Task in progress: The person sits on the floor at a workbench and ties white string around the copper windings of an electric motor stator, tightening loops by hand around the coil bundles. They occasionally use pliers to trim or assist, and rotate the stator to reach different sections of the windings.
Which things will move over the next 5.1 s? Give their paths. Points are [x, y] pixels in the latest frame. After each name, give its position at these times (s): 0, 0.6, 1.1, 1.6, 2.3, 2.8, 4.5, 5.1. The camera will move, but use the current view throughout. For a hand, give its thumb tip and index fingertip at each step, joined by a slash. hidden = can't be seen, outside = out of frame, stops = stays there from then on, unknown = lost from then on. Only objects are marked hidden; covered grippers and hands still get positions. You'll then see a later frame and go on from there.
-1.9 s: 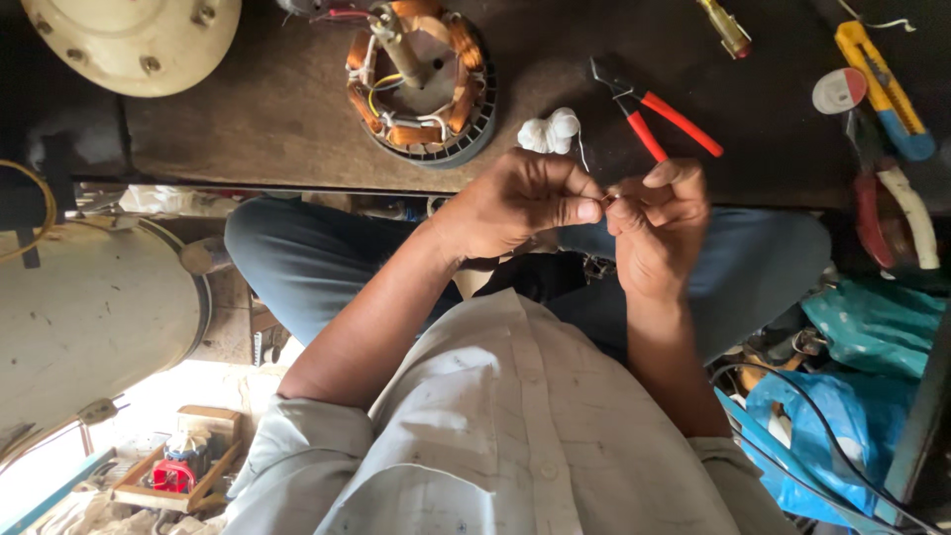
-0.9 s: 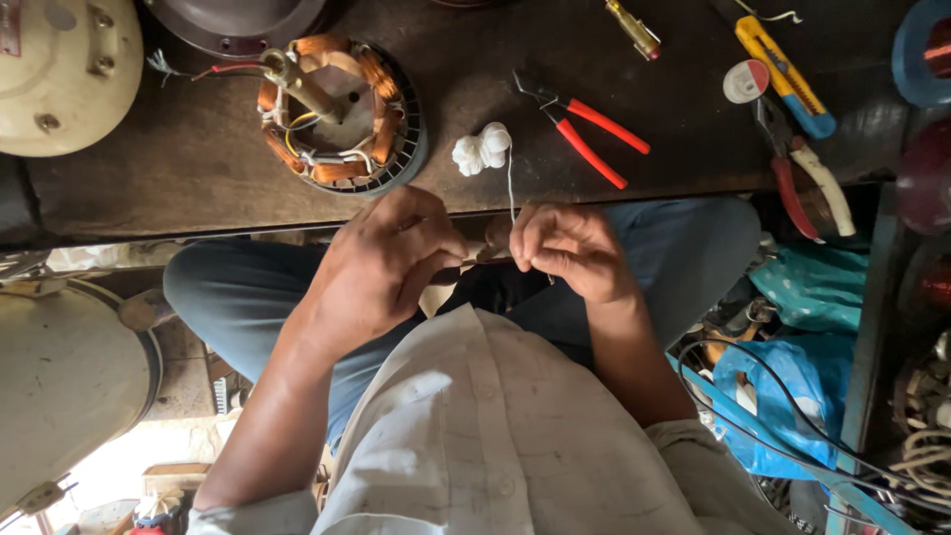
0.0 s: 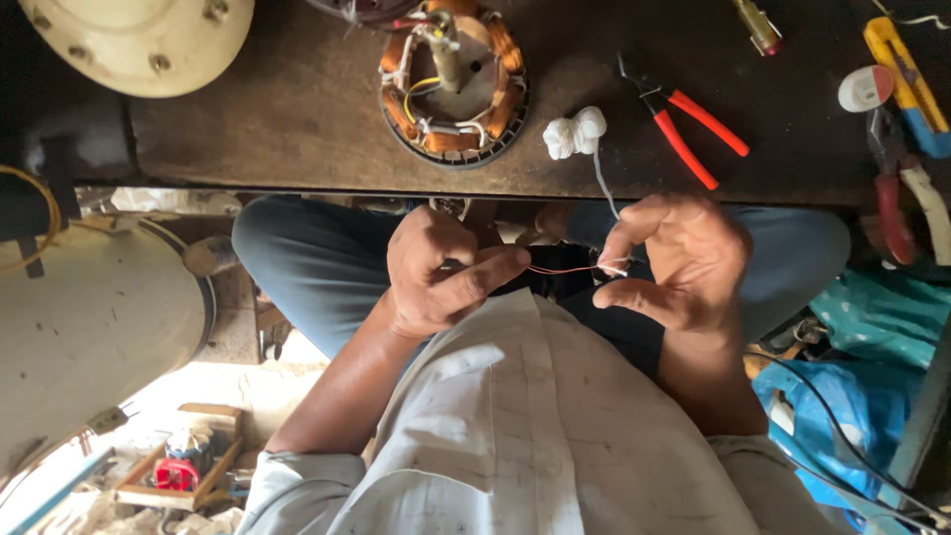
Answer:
white string: [611, 205] [613, 193] [585, 175] [582, 181] [587, 101] [597, 199] [555, 167] [559, 174]
thin copper wire threading loop: [565, 270] [569, 255] [550, 216] [528, 248] hidden hidden [515, 158] [559, 155]
left hand: [519, 263]/[527, 261] [531, 259]/[535, 250] [543, 251]/[539, 236] [489, 213]/[501, 221] [544, 131]/[564, 135] [474, 192]/[479, 170] unknown
right hand: [607, 299]/[641, 207] [602, 250]/[638, 209] [553, 234]/[558, 233] [544, 262]/[550, 261] [544, 138]/[547, 135] [622, 235]/[640, 215] [567, 164]/[589, 144] [582, 158]/[608, 132]

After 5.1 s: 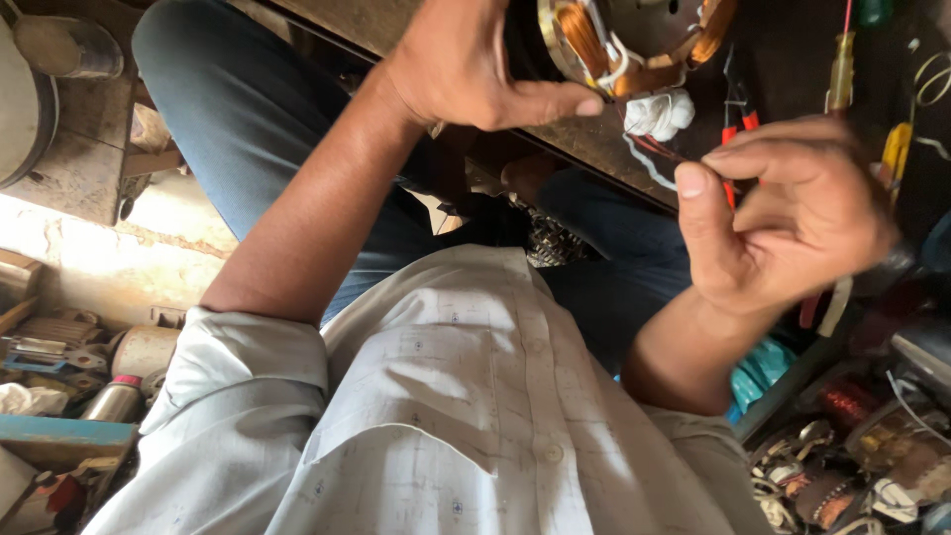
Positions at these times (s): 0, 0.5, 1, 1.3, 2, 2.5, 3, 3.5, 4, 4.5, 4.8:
motor stator with copper windings and shaft: hidden [653, 15] [660, 7] [667, 8] outside outside outside outside outside stops
white string: [654, 171] [690, 180] [701, 173] [717, 165] [725, 176] [748, 114] [751, 105] [762, 94] [804, 157] [798, 167] [820, 63]
thin copper wire threading loop: [664, 152] [688, 148] [705, 139] [716, 126] [713, 138] [723, 109] [735, 104] [750, 94] [726, 118] [713, 105] [780, 70]
right hand: [689, 167]/[729, 154] [752, 168]/[804, 157] [763, 142]/[813, 137] [783, 131]/[844, 119] [793, 140]/[845, 134] [797, 107]/[865, 72] [805, 95]/[852, 63] [811, 76]/[856, 34] [742, 119]/[829, 107] [726, 114]/[887, 107] [832, 79]/outside

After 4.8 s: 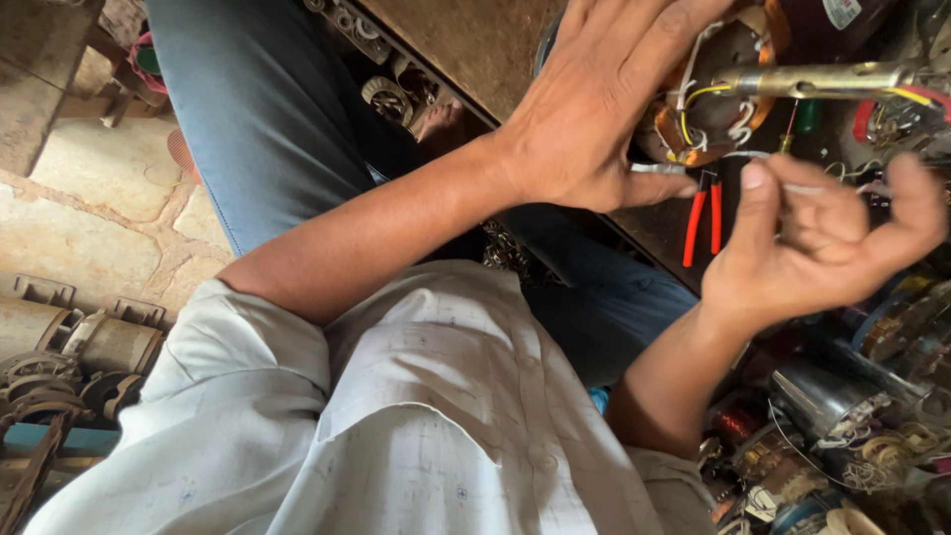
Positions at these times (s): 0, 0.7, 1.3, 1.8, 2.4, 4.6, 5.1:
motor stator with copper windings and shaft: [713, 82] [735, 87] [737, 90] [739, 90] [723, 101] hidden [684, 143]
white string: [758, 156] [850, 172] [845, 191] [819, 192] [898, 164] [792, 123] [660, 178]
left hand: [680, 185]/outside [696, 179]/[734, 35] [703, 175]/[750, 37] [713, 165]/[746, 35] [637, 185]/[704, 29] unknown
right hand: [764, 169]/[894, 172] [807, 144]/[921, 162] [821, 155]/[903, 175] [817, 159]/[881, 183] [830, 129]/[862, 115] [745, 124]/[747, 121] [738, 116]/[728, 151]

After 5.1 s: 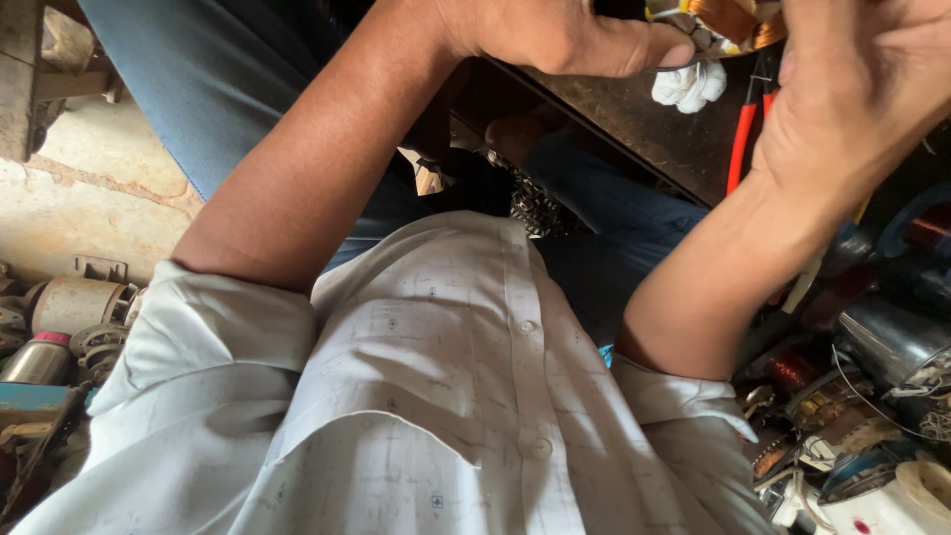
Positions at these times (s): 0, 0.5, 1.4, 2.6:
motor stator with copper windings and shaft: [716, 21] [707, 17] outside outside
white string: [689, 83] [690, 84] [894, 18] [903, 44]
thin copper wire threading loop: hidden hidden outside [778, 1]
left hand: [679, 47]/[674, 20] [666, 61]/[650, 38] [617, 11]/outside [644, 37]/outside
right hand: outside/[789, 30] outside/[824, 1] outside [830, 8]/outside

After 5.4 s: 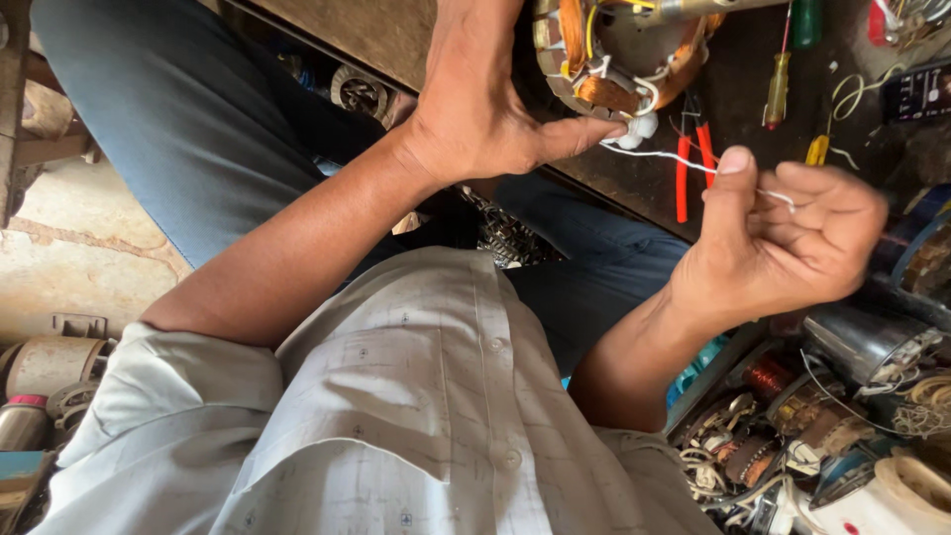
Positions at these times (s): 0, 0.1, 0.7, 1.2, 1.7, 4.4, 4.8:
motor stator with copper windings and shaft: [624, 45] [622, 53] [625, 62] [631, 65] [632, 67] [621, 77] [621, 77]
white string: [687, 160] [676, 161] [669, 147] [721, 119] [723, 114] [659, 202] [652, 222]
thin copper wire threading loop: [687, 137] [679, 137] [673, 129] [700, 121] [698, 116] [645, 184] [759, 188]
left hand: [599, 128]/outside [590, 129]/outside [610, 124]/outside [631, 122]/outside [630, 127]/[557, 1] [542, 196]/[590, 125] [569, 237]/[593, 208]
right hand: [740, 150]/[788, 178] [738, 143]/[789, 175] [724, 132]/[775, 150] [792, 51]/[818, 62] [797, 42]/[832, 48] [701, 201]/[733, 180] [660, 220]/[693, 198]

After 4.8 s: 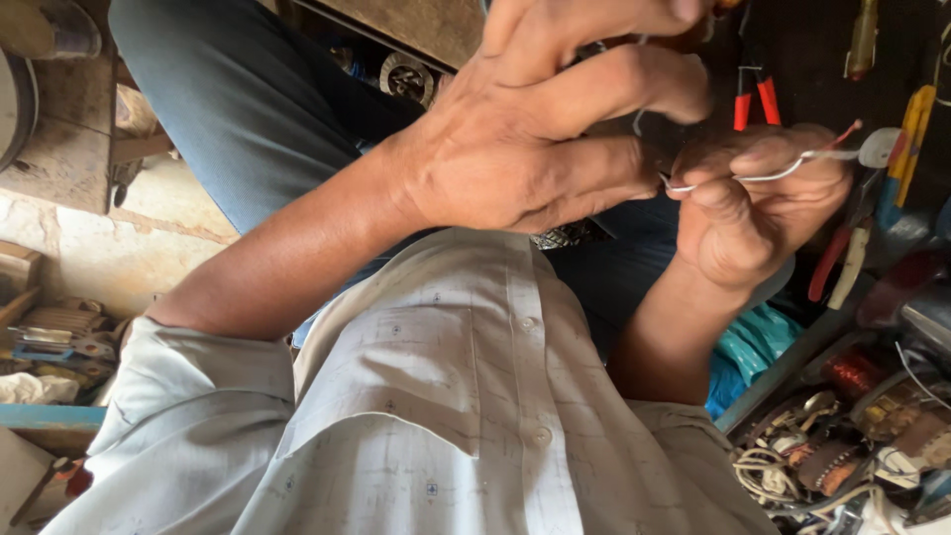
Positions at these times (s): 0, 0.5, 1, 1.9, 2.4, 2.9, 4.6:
motor stator with copper windings and shaft: [716, 7] [716, 7] [681, 35] [628, 76] [630, 87] hidden outside
white string: [698, 184] [674, 161] [625, 141] [637, 130] [692, 156] [692, 156] [660, 171]
thin copper wire threading loop: [835, 140] [664, 148] [627, 109] [650, 115] [685, 146] [688, 149] [724, 216]
left hand: [597, 201]/[623, 168] [526, 117]/[496, 98] unknown
right hand: [712, 184]/[753, 158] [717, 172]/[756, 182] [637, 146]/[671, 165] [658, 134]/[697, 142] [659, 112]/[706, 103] [666, 109]/[708, 108] [705, 158]/[739, 160]

